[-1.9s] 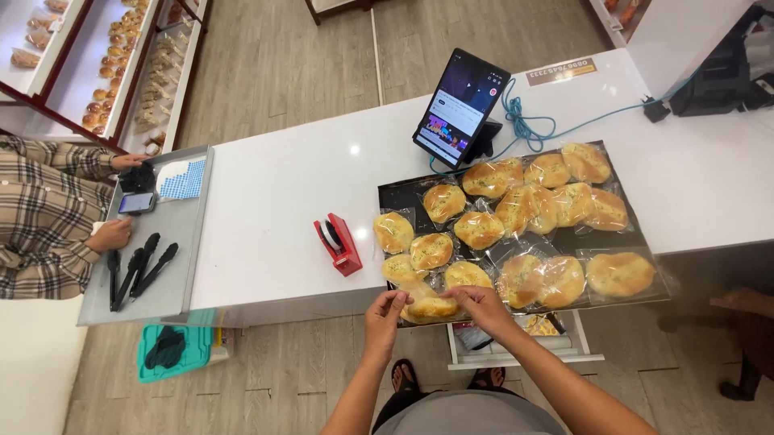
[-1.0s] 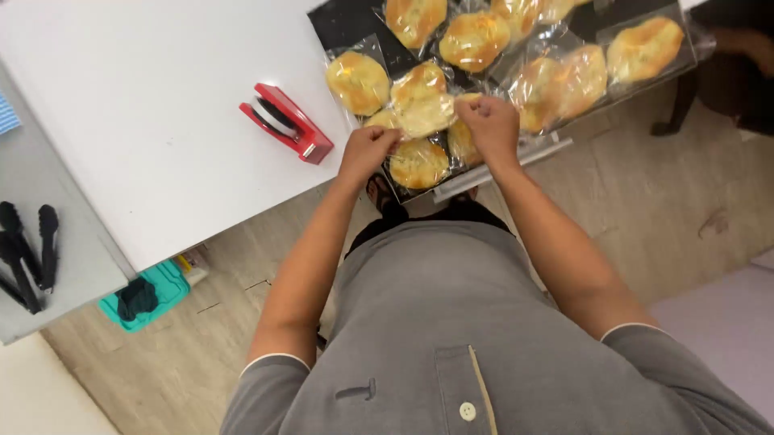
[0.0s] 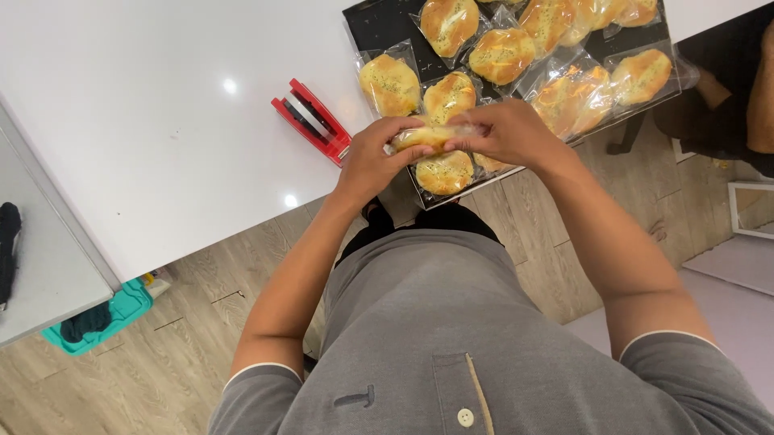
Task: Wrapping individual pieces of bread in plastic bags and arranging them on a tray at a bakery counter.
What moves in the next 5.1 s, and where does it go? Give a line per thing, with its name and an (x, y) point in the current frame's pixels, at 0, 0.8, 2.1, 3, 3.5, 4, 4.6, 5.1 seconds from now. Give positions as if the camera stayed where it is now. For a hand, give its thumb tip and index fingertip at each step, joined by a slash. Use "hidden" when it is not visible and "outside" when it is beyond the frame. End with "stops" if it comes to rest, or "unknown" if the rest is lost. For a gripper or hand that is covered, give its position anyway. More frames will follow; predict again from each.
bread bun in clear plastic bag: (432, 138) (446, 18) stops
bread bun in clear plastic bag: (389, 85) (389, 85) (498, 186) (425, 348) (433, 353) (449, 322) (494, 233) (509, 212)
left hand: (430, 151)/(421, 123) (365, 114)/(374, 115) (495, 214)/(489, 198) (416, 425)/(415, 396) (431, 426)/(422, 388) (459, 362)/(455, 349) (527, 257)/(526, 247) (555, 220)/(552, 217)
right hand: (449, 146)/(450, 124) (481, 55)/(496, 71) (542, 206)/(534, 189) (464, 356)/(452, 357) (463, 377)/(462, 364) (488, 340)/(491, 331) (567, 244)/(559, 237) (583, 205)/(573, 204)

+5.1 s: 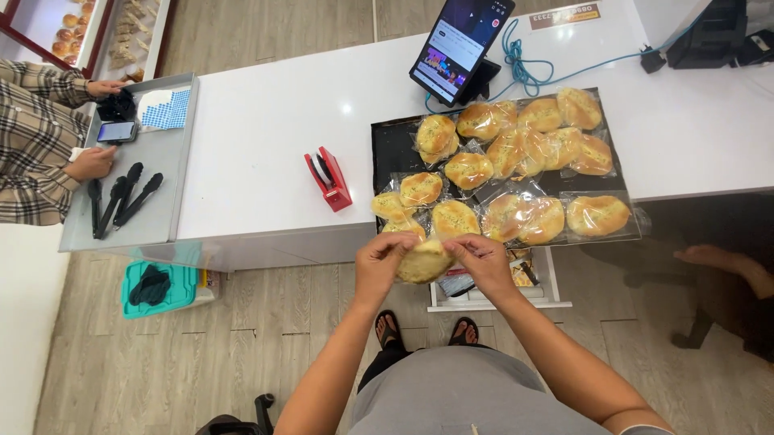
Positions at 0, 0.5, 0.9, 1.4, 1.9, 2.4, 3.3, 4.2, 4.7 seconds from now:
bread bun in clear plastic bag: (424, 261) (404, 243) (368, 229) (363, 227) (366, 227) (398, 220) (403, 250) (336, 277) (329, 244)
left hand: (413, 238)/(415, 239) (377, 220)/(384, 217) (347, 207)/(350, 198) (336, 193)/(346, 191) (340, 192)/(354, 191) (388, 192)/(392, 187) (385, 230)/(394, 218) (318, 246)/(338, 245) (292, 215)/(314, 212)
right hand: (447, 243)/(443, 243) (411, 230)/(415, 221) (366, 223)/(371, 210) (373, 212)/(374, 209) (380, 199)/(379, 201) (436, 202)/(436, 198) (407, 231)/(402, 218) (433, 259)/(426, 262) (420, 249)/(418, 248)

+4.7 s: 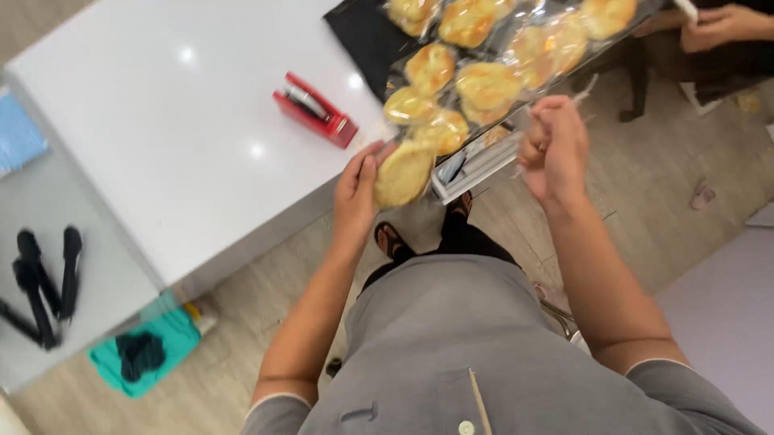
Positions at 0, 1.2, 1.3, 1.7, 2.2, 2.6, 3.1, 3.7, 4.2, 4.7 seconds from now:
bread bun in clear plastic bag: (404, 173) (434, 88) (431, 81) (430, 98) (425, 111) (430, 81) (427, 103) (383, 8) stops
left hand: (369, 156)/(380, 142) (439, 55)/(436, 56) (431, 58)/(426, 65) (428, 101)/(426, 108) (410, 123)/(409, 131) (423, 93)/(409, 75) (384, 87)/(390, 82) (329, 147)/(338, 149) (428, 126)/(431, 128) (444, 145)/(451, 144)
right hand: (541, 111)/(539, 112) (486, 48)/(479, 51) (479, 42)/(471, 47) (469, 77)/(470, 83) (468, 103)/(456, 98) (440, 57)/(437, 59) (442, 72)/(444, 84) outside (471, 95)/(471, 84) (442, 99)/(425, 76)

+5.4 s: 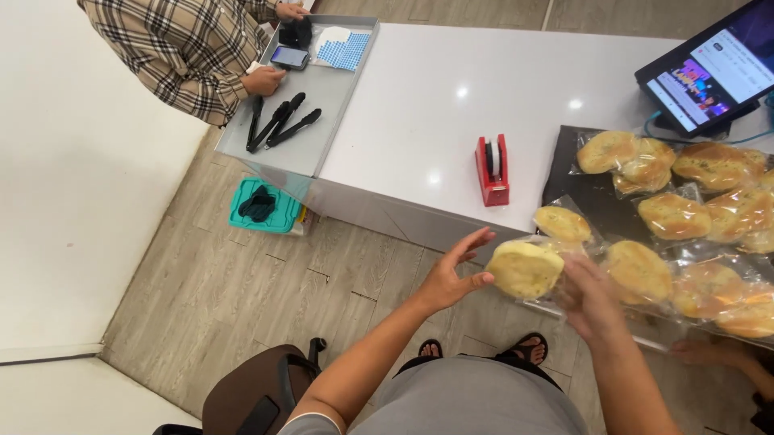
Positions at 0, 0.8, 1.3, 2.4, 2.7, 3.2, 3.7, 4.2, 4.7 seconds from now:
bread bun in clear plastic bag: (525, 268) (447, 312) (542, 338) (495, 263) (449, 268) (489, 313) (567, 342) (640, 352) (639, 344)
left hand: (496, 276)/(487, 229) (439, 285)/(445, 278) (552, 310)/(553, 311) (440, 227)/(443, 230) (403, 245)/(399, 246) (462, 295)/(466, 292) (554, 301)/(547, 302) (626, 318)/(620, 314) (651, 319)/(644, 284)
right hand: (562, 258)/(556, 253) (473, 302)/(473, 299) (573, 337)/(581, 320) (517, 299)/(505, 300) (478, 289)/(478, 285) (508, 318)/(525, 296) (613, 361)/(614, 345) (683, 371)/(690, 342) (708, 330)/(686, 325)

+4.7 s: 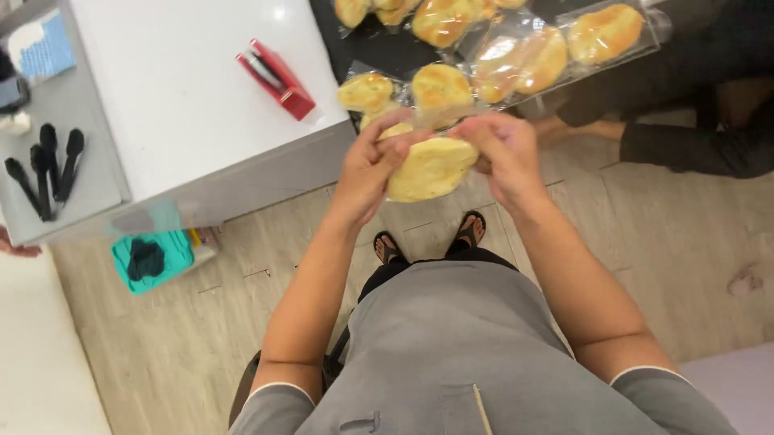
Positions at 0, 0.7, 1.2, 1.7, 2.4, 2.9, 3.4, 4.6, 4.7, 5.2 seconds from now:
bread bun in clear plastic bag: (431, 168) (287, 188) (282, 226) (290, 234) (410, 131) (388, 43) (365, 40) (372, 73) (369, 71) (352, 60)
left hand: (408, 144)/(405, 113) (236, 173)/(262, 162) (250, 224)/(265, 206) (255, 197)/(285, 192) (374, 96)/(393, 85) (376, 39)/(368, 9) outside (344, 75)/(344, 85) (343, 76)/(343, 87) (337, 56)/(337, 24)
right hand: (464, 118)/(455, 125) (303, 169)/(303, 161) (255, 199)/(250, 196) (264, 200)/(257, 192) (495, 20)/(497, 21) (395, 97)/(398, 35) (391, 22)/(379, 15) (403, 74)/(405, 75) (370, 77)/(377, 59) (367, 51)/(363, 47)

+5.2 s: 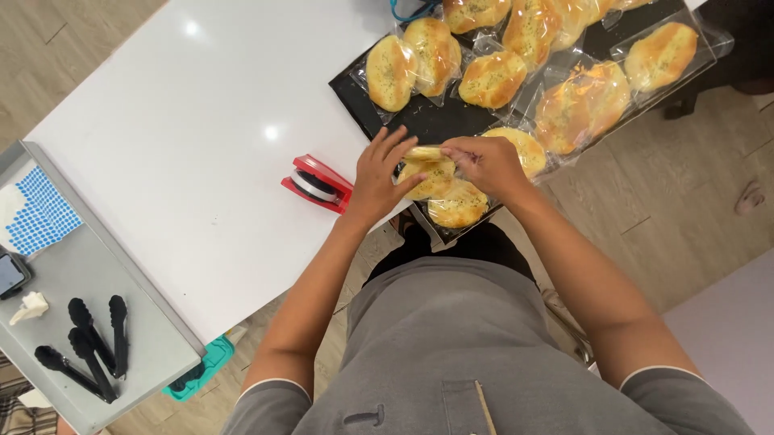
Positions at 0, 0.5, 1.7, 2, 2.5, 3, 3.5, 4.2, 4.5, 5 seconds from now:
bread bun in clear plastic bag: (424, 157) (377, 94) (372, 84) stops
bread bun in clear plastic bag: (426, 178) (426, 178) (490, 203) (489, 223) (449, 317) (405, 380) (451, 388) (559, 364) (600, 373) (564, 367)
left hand: (425, 170)/(415, 136) (354, 90)/(366, 63) (466, 193)/(466, 184) (491, 228)/(469, 209) (447, 333)/(430, 313) (387, 401)/(379, 386) (445, 406)/(442, 391) (555, 392)/(549, 374) (591, 409)/(570, 372) (558, 364)/(555, 348)
right hand: (447, 149)/(439, 144) (501, 150)/(494, 149) (539, 199)/(520, 160) (519, 218)/(505, 202) (480, 234)/(454, 174) outside/(394, 393) (458, 396)/(453, 374) (589, 349)/(576, 339) (628, 349)/(613, 336) (570, 373)/(562, 371)

